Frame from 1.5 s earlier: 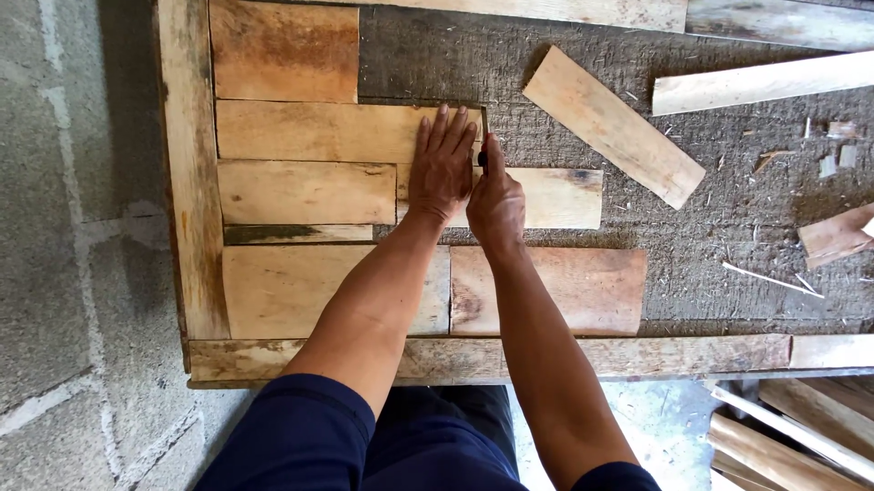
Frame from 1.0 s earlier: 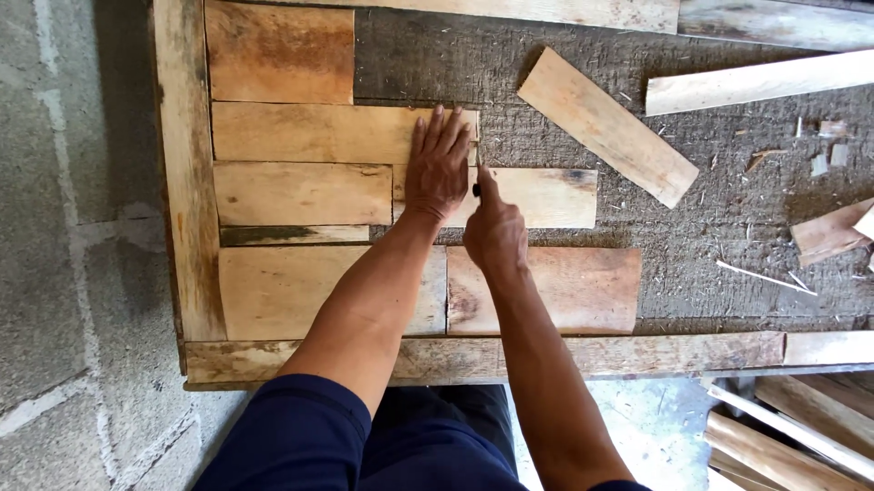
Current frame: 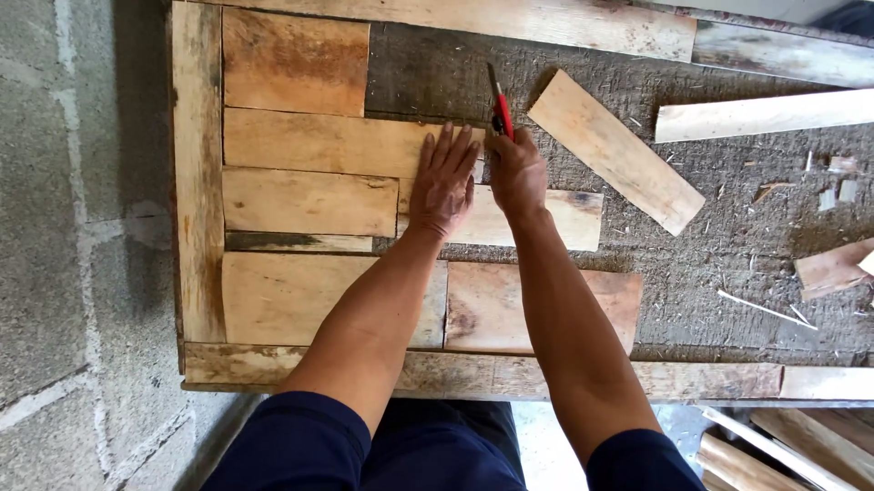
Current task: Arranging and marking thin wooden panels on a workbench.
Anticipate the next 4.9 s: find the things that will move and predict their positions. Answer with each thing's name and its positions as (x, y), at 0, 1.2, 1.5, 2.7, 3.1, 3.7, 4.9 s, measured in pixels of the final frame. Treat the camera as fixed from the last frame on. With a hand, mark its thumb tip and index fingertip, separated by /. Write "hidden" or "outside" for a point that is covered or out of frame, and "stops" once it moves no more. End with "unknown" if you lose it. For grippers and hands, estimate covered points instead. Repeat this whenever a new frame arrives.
red utility knife: (503, 112) (661, 143) (663, 138) (610, 132) (612, 133) (710, 169) (708, 168)
narrow tan wooden panel: (616, 151) (600, 144) (600, 147) (557, 168) (558, 169) (583, 168) (585, 168)
left hand: (468, 173)/(475, 140) (482, 176)/(472, 144) (481, 178)/(473, 146) (485, 181)/(480, 146) (483, 180)/(488, 155) stops
right hand: (492, 140)/(490, 141) (624, 220)/(649, 153) (631, 215)/(651, 155) (626, 209)/(606, 147) (622, 208)/(606, 153) (673, 190)/(677, 185) (668, 189)/(670, 187)

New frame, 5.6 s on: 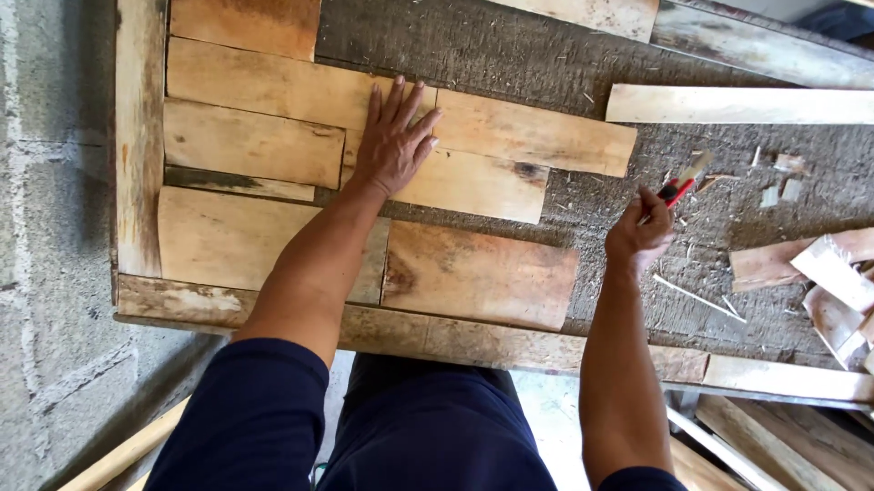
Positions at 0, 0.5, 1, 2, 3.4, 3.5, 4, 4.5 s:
red utility knife: (679, 190) (669, 253) (656, 327) (551, 301) (644, 222) (661, 196) (666, 167) (659, 162)
left hand: (436, 137)/(442, 106) (408, 122)/(454, 100) (413, 127)/(454, 103) (337, 254)/(300, 214) (445, 227)/(424, 180) (456, 206)/(438, 159) (467, 160)/(462, 118) (467, 161)/(463, 123)
right hand: (639, 198)/(642, 190) (642, 265)/(645, 245) (620, 335)/(631, 317) (538, 300)/(547, 302) (626, 218)/(620, 222) (641, 199)/(636, 201) (649, 172)/(651, 168) (644, 170)/(640, 167)

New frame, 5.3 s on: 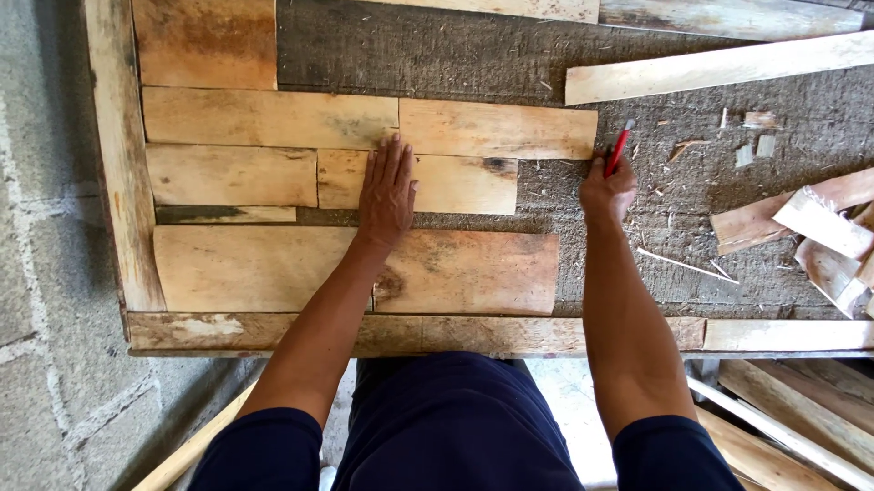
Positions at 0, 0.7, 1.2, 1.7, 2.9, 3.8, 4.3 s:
red utility knife: (619, 150) (549, 279) (461, 351) (475, 356) (711, 341) (868, 346) (861, 320)
left hand: (416, 180)/(405, 142) (306, 287)/(268, 265) (327, 325)/(295, 296) (356, 346)/(352, 333) (522, 350)/(519, 339) (621, 324)/(611, 315) (611, 338)/(602, 330)
right hand: (599, 159)/(596, 158) (535, 273)/(535, 270) (455, 351)/(453, 341) (470, 359)/(474, 353) (699, 330)/(705, 323) (856, 319)/(845, 326) (852, 298)/(858, 309)

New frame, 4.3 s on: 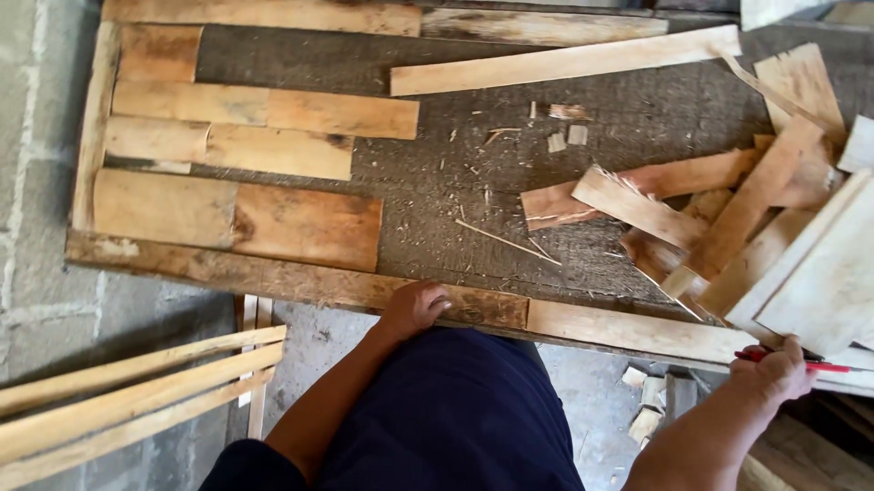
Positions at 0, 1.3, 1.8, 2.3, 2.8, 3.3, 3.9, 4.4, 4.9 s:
red utility knife: (814, 366) (557, 293) (504, 231) (356, 158) (309, 92) (303, 72) (305, 64) (311, 65) (289, 53)
wide stained wooden panel: (828, 270) (436, 201) (374, 182) (221, 121) (216, 69) (225, 59) (232, 56) (234, 57) (219, 91)
left hand: (449, 306)/(444, 300) (404, 210)/(407, 204) (367, 213)/(365, 206) (262, 176)/(261, 176) (181, 117)/(181, 112) (180, 95)/(181, 82) (186, 97)/(190, 86) (183, 94)/(188, 85) (160, 68)/(175, 69)
right hand: (794, 334)/(813, 353) (542, 282)/(536, 255) (471, 233)/(481, 220) (334, 161)/(343, 163) (292, 96)/(301, 99) (290, 80)/(296, 82) (294, 71)/(299, 71) (296, 75)/(305, 74) (277, 64)/(288, 57)

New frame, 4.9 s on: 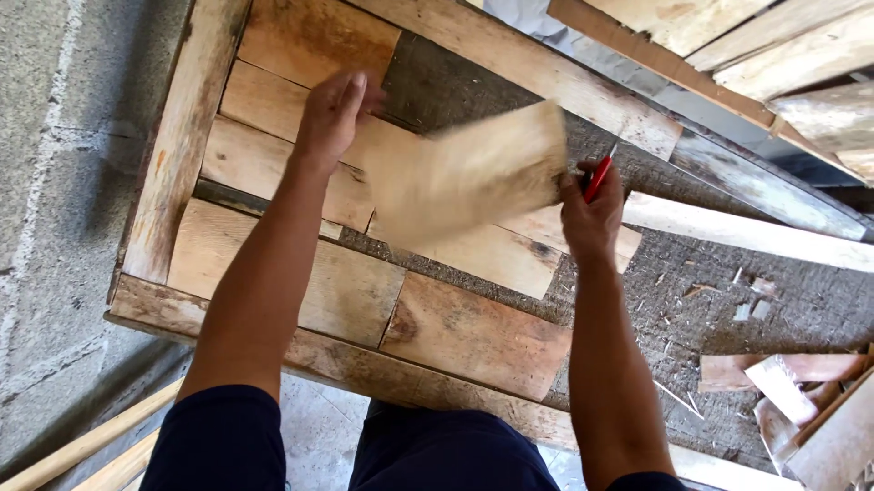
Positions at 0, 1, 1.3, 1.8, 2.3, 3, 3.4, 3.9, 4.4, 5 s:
red utility knife: (598, 176) (567, 212) (581, 194) (571, 170) (565, 164) (569, 152) stops
wide stained wooden panel: (468, 175) (470, 138) (487, 119) (473, 115) stops
left hand: (362, 79)/(375, 80) (426, 153)/(424, 147) (393, 139)/(389, 146) (364, 123)/(371, 102) (370, 123)/(376, 106) (375, 127)/(379, 109) stops
right hand: (572, 179)/(585, 170) (536, 205)/(539, 200) (548, 187)/(557, 185) (539, 167)/(546, 166) (535, 161)/(542, 162) (538, 165)/(545, 170) (537, 163)/(549, 165) stops

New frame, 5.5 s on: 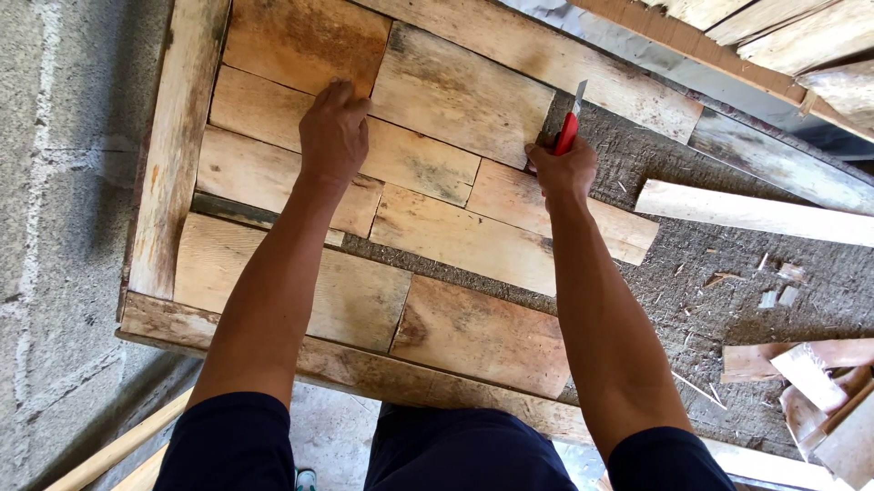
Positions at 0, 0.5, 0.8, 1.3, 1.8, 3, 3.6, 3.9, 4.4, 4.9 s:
left hand: (364, 117)/(366, 102) (463, 85)/(450, 31) (482, 91)/(467, 33) (481, 83)/(467, 29) (477, 86)/(465, 32) (405, 114)/(372, 105) stops

